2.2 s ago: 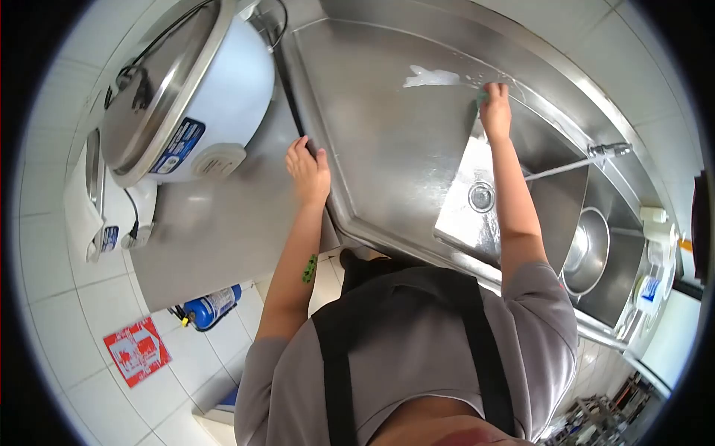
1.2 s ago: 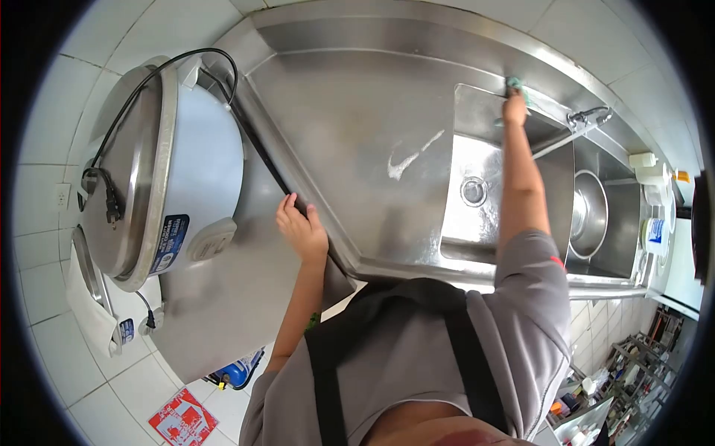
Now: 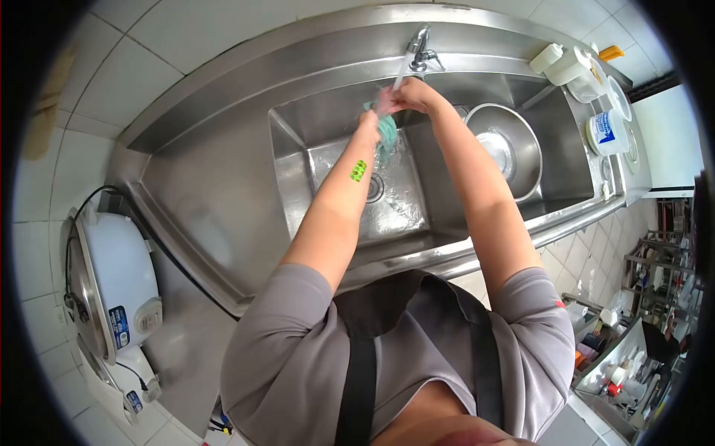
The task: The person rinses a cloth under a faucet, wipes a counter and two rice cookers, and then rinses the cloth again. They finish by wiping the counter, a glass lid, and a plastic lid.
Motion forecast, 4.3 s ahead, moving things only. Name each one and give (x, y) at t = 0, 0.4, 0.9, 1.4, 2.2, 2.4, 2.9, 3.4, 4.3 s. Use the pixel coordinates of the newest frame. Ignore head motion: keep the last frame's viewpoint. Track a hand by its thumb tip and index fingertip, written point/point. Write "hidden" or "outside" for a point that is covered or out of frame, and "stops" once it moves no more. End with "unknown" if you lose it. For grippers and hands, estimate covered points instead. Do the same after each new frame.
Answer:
green cleaning cloth: (385, 132) (388, 113) (391, 114) (396, 117) (399, 113) (397, 102) (405, 83) (361, 119) (345, 199)
left hand: (370, 99)/(382, 105) (388, 101)/(377, 97) (391, 75)/(387, 79) (396, 117)/(385, 119) (393, 99)/(384, 93) (379, 118)/(372, 109) (404, 110)/(394, 99) (366, 131)/(356, 111) (358, 202)/(352, 209)
right hand: (391, 92)/(383, 92) (382, 88)/(374, 86) (382, 75)/(384, 78) (392, 80)/(396, 77) (400, 91)/(401, 85) (405, 83)/(406, 76) (420, 62)/(419, 59) (355, 105)/(353, 103) (311, 181)/(325, 193)

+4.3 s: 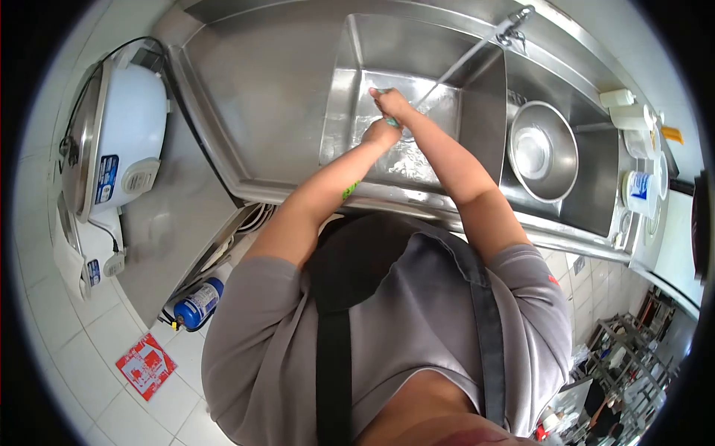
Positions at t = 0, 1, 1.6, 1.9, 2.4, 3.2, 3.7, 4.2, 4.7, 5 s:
green cleaning cloth: (391, 119) (259, 63) (325, 169) (328, 156) (234, 253) (236, 183) (238, 179) (240, 166) (219, 148) (208, 128)
left hand: (402, 127)/(393, 132) (212, 174)/(226, 177) (267, 321)/(268, 329) (269, 277)/(274, 278) (212, 273)/(209, 263) (258, 182)/(259, 178) (263, 175)/(264, 172) (264, 148)/(266, 146) (263, 168)/(264, 166) (263, 163)/(263, 160)
right hand: (367, 89)/(375, 106) (237, 78)/(235, 62) (342, 163)/(336, 164) (313, 145)/(315, 148) (253, 215)/(244, 207) (207, 168)/(209, 165) (195, 160)/(199, 158) (189, 147)/(192, 146) (183, 136)/(193, 132) (174, 108)/(183, 107)

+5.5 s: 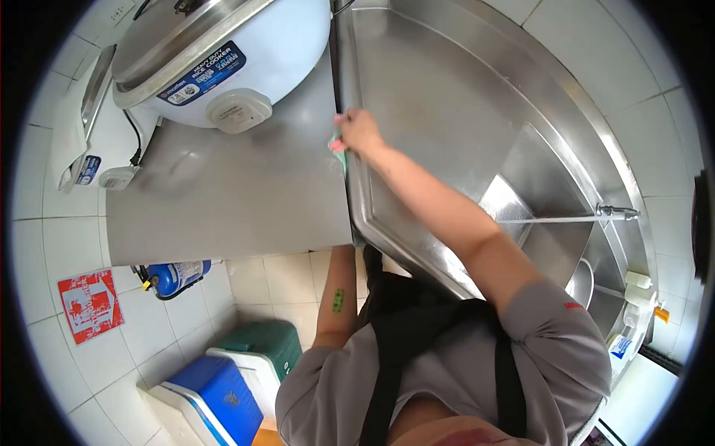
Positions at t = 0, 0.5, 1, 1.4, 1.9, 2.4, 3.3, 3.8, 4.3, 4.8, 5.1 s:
green cleaning cloth: (338, 149) (334, 302) (434, 234) (391, 83) (483, 81) (501, 131) (313, 168) (291, 246) (548, 233) (570, 227) (577, 219)
left hand: (355, 201)/(353, 196) (326, 288)/(325, 287) (407, 277)/(388, 248) (330, 197)/(327, 178) (332, 153)/(338, 140) (277, 197)/(281, 189) (301, 326)/(301, 316) (261, 299)/(264, 290) (548, 224)/(548, 212) (587, 206)/(585, 207) (594, 207)/(587, 204)
right hand: (331, 120)/(336, 130) (403, 148)/(405, 153) (431, 193)/(411, 182) (368, 81)/(362, 64) (476, 79)/(478, 62) (505, 123)/(506, 106) (306, 192)/(296, 157) (307, 263)/(279, 261) (573, 214)/(562, 204) (596, 209)/(592, 207) (625, 213)/(627, 206)

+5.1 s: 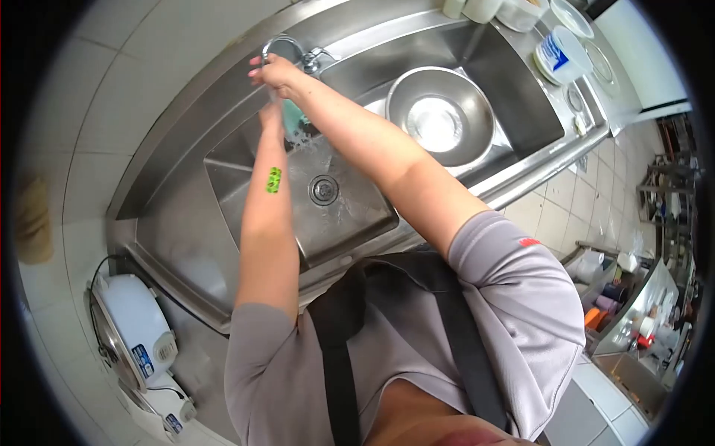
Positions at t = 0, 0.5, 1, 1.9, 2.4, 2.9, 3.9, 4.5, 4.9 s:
green cleaning cloth: (293, 118) (313, 126) (310, 130) (314, 129) (294, 110) (304, 128) (327, 116) (260, 148) (260, 165)
curved chrome faucet spout: (281, 39) (281, 39) (281, 39) (281, 39) (281, 39) (281, 39) (298, 37) (313, 25) (313, 25)
left hand: (280, 94)/(282, 98) (284, 92)/(292, 90) (282, 114)/(296, 111) (293, 95)/(311, 102) (275, 101)/(293, 99) (289, 105)/(306, 101) (327, 98)/(323, 99) (244, 154)/(253, 150) (251, 149)/(261, 131)
right hand: (255, 75)/(253, 66) (284, 93)/(289, 96) (291, 121)/(294, 120) (284, 84)/(290, 88) (290, 94)/(292, 87) (280, 110)/(293, 110) (314, 45)/(312, 43) (270, 157)/(268, 139) (253, 174)/(249, 161)

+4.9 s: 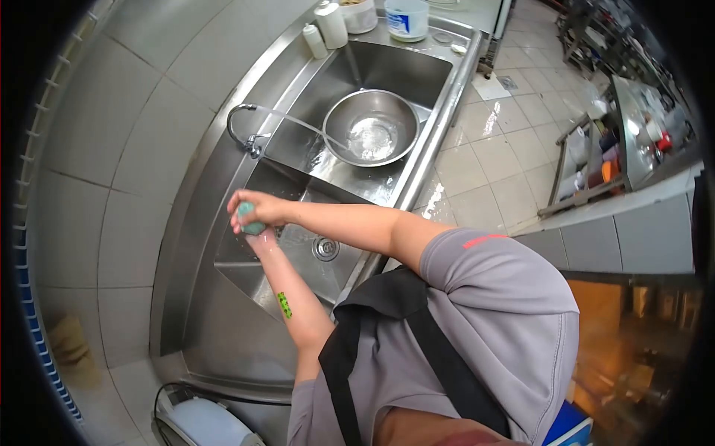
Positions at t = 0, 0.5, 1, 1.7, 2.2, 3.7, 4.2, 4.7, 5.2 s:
green cleaning cloth: (250, 219) (251, 224) (403, 127) (543, 67) (572, 46) outside outside (591, 33) (614, 55)
round glass lid with metal ring: outside outside outside outside outside outside outside outside (553, 1)
translucent plastic lid: outside outside outside outside outside outside outside (587, 16) (615, 41)
left hand: (239, 216)/(240, 200) (227, 219)/(247, 231) (321, 238)/(326, 217) (537, 62)/(528, 51) (558, 38)/(557, 34) outside outside outside outside
right hand: (246, 219)/(238, 211) (223, 218)/(229, 224) (257, 251)/(267, 243) (555, 70)/(556, 69) (583, 54)/(578, 48) outside outside (591, 29)/(592, 27) (619, 54)/(622, 55)

